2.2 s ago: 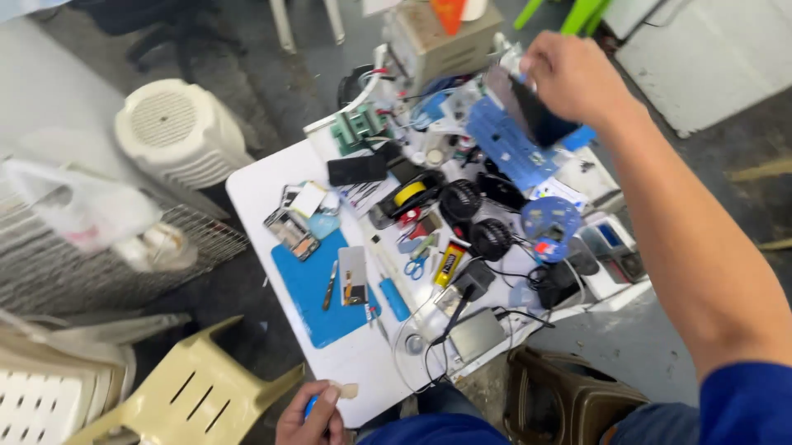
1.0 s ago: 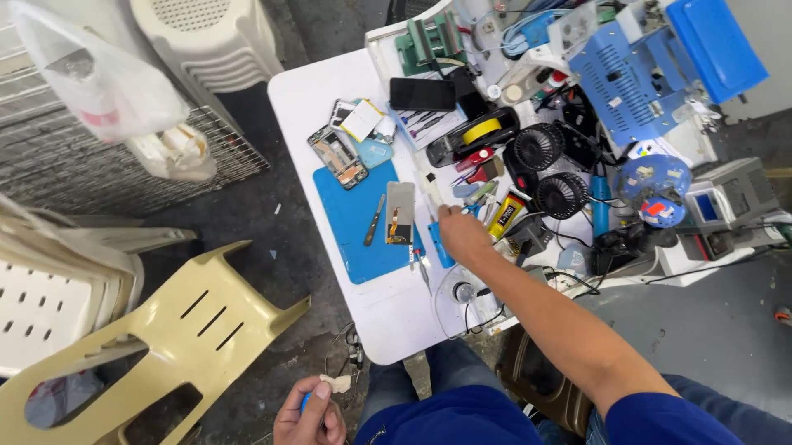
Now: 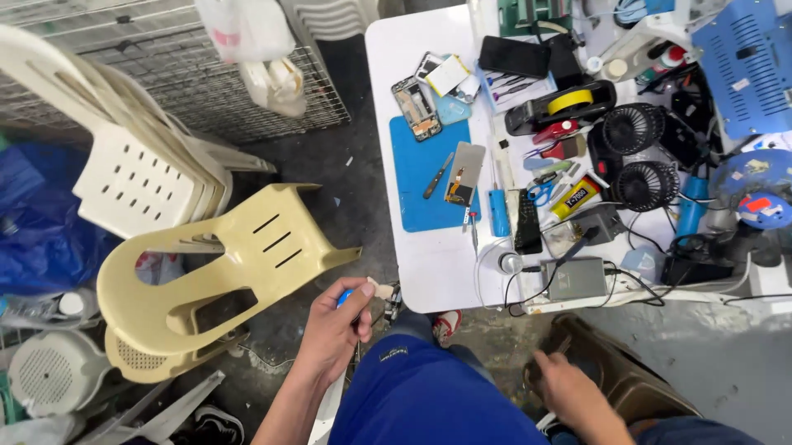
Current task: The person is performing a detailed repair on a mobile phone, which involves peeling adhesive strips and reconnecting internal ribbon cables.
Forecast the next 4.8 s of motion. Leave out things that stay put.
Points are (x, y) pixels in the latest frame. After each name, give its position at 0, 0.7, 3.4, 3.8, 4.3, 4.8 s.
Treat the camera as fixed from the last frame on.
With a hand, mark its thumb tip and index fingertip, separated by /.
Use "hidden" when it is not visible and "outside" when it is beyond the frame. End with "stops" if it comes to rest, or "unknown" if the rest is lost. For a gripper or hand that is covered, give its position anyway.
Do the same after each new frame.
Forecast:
small blue and white wire spool: (345, 298) (349, 418) (391, 145) (403, 118) (467, 116) (475, 139)
small beige wad of tape: (381, 290) (382, 407) (399, 167) (411, 144) (475, 143) (497, 170)
left hand: (370, 286)/(372, 289) (374, 404)/(373, 402) (403, 163)/(404, 162) (410, 136)/(415, 138) (475, 134)/(481, 135) (474, 143)/(494, 153)
right hand: (542, 386)/(532, 351) (501, 391)/(521, 417) (395, 321)/(398, 324) (397, 230)/(404, 229) (478, 161)/(490, 151) (496, 176)/(505, 168)

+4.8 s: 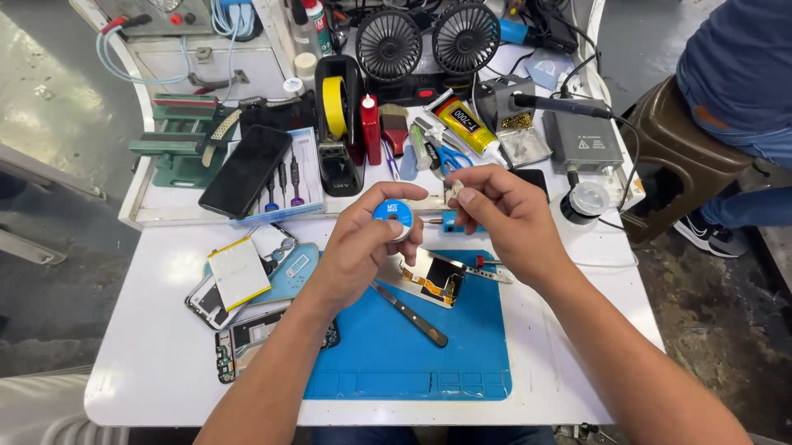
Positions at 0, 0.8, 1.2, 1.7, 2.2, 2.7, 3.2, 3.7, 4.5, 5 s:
small blue and white wire spool: (392, 220) (409, 222) (409, 220) (396, 225) (387, 217) (378, 209) (368, 201) (376, 224) (416, 238) (431, 240)
small beige wad of tape: (454, 192) (482, 212) hidden hidden hidden hidden (502, 259) (568, 201) hidden hidden
left hand: (402, 219)/(423, 191) (420, 227)/(434, 185) (420, 220)/(429, 198) (422, 233)/(421, 212) (354, 191)/(353, 176) (348, 181)/(351, 166) (386, 196)/(378, 181) (418, 224)/(401, 201) (433, 240)/(443, 214) (436, 230)/(449, 213)
right hand: (465, 193)/(452, 179) (456, 201)/(445, 220) (476, 186)/(460, 209) (473, 186)/(458, 202) (467, 219)/(450, 211) (420, 261)/(417, 296) (462, 237)/(468, 277) (539, 173)/(518, 209) (570, 146)/(549, 193) (545, 162)/(520, 190)

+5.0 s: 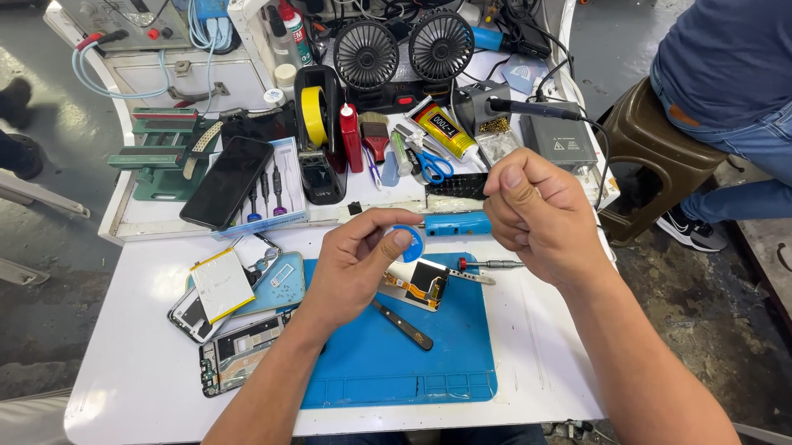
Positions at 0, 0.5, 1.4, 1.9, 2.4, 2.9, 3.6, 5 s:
small blue and white wire spool: (405, 244) (413, 252) (394, 258) (391, 238) (389, 241) (398, 243) (397, 259) (408, 261)
small beige wad of tape: hidden (509, 207) (477, 228) (495, 217) (494, 215) (492, 219) (484, 230) (484, 223)
left hand: (408, 233)/(421, 216) (416, 242)/(435, 227) (428, 247)/(430, 240) (393, 229)/(406, 212) (401, 231)/(418, 207) (399, 246)/(416, 220) (418, 248)/(425, 219) (414, 251)/(426, 250)
right hand: (509, 164)/(487, 191) (477, 187)/(459, 211) (438, 215)/(433, 241) (460, 200)/(451, 229) (459, 200)/(444, 224) (458, 204)/(443, 230) (444, 220)/(436, 248) (448, 212)/(440, 240)

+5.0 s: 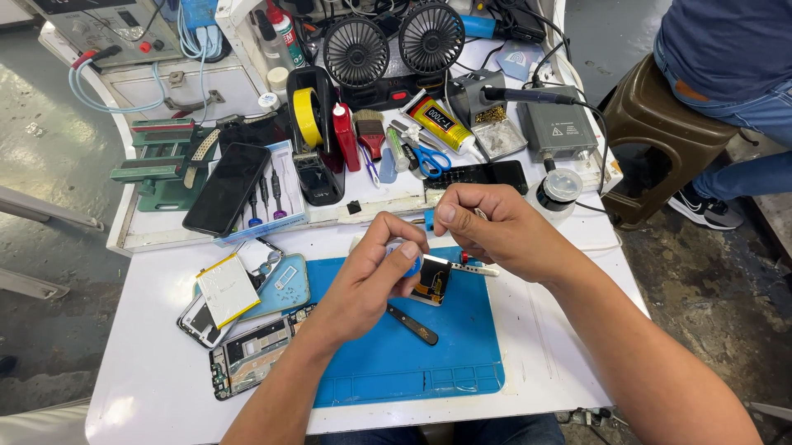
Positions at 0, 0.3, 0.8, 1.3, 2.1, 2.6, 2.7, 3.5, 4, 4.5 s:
small blue and white wire spool: (405, 257) (415, 253) (399, 262) (388, 262) (424, 255) (411, 247) (400, 248) (389, 249) (382, 251) (374, 253)
left hand: (409, 246)/(422, 244) (430, 252)/(435, 229) (430, 256)/(431, 202) (422, 238)/(432, 237) (429, 248)/(433, 211) (422, 246)/(426, 211) (422, 239)/(428, 209) (405, 235)/(392, 177) (429, 243)/(424, 221) (413, 235)/(418, 231)
right hand: (441, 205)/(436, 234) (439, 209)/(433, 236) (421, 223)/(423, 249) (438, 198)/(437, 228) (447, 188)/(440, 220) (433, 195)/(428, 227) (431, 206)/(428, 235) (436, 197)/(430, 228) (431, 213)/(441, 245) (431, 218)/(434, 238)

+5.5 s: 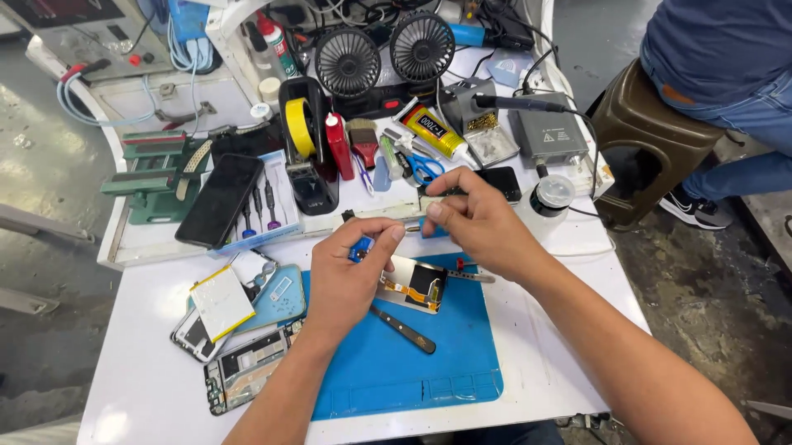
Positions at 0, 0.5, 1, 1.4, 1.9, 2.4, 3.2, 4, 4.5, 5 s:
small blue and white wire spool: (363, 250) (364, 253) (355, 251) (355, 250) (353, 249) (360, 258) (343, 255) (359, 263) (357, 254) (365, 248)
small beige wad of tape: hidden (409, 218) (403, 219) (401, 221) (398, 221) (396, 225) (389, 224) (406, 231) (405, 218) hidden
left hand: (397, 229)/(401, 223) (401, 234)/(406, 228) (388, 228)/(393, 223) (385, 227)/(389, 218) (383, 227)/(388, 220) (391, 230)/(396, 223) (374, 232)/(384, 228) (397, 239)/(402, 232) (394, 239)/(396, 216) (309, 221)/(364, 186)
right hand: (432, 207)/(426, 200) (416, 216)/(414, 204) (412, 220)/(407, 203) (414, 220)/(414, 205) (408, 229)/(412, 219) (405, 229)/(406, 229) (441, 214)/(441, 222) (418, 232)/(415, 232) (416, 224)/(406, 208) (409, 235)/(409, 229)

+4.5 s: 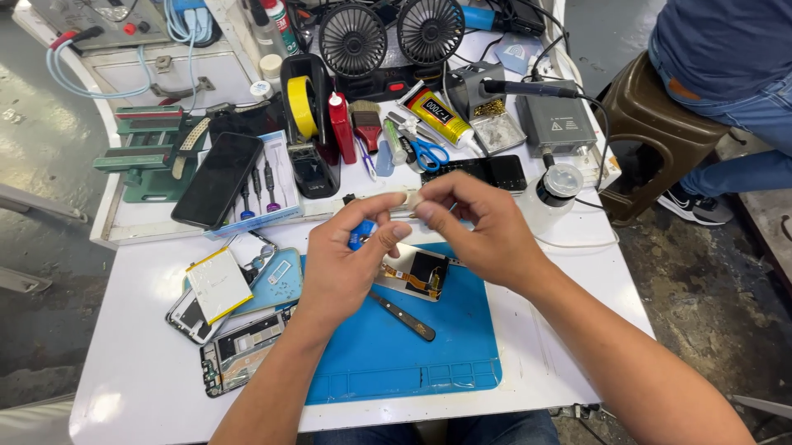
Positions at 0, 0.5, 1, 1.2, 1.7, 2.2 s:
left hand: (402, 222)/(403, 198) (315, 199)/(371, 167) (381, 235)/(376, 167) (381, 239)/(379, 168) (394, 221)/(394, 180) (411, 226)/(413, 222)
right hand: (423, 207)/(414, 191) (416, 219)/(416, 212) (422, 203)/(416, 217) (405, 227)/(408, 217) (414, 209)/(411, 219) (417, 209)/(415, 218)

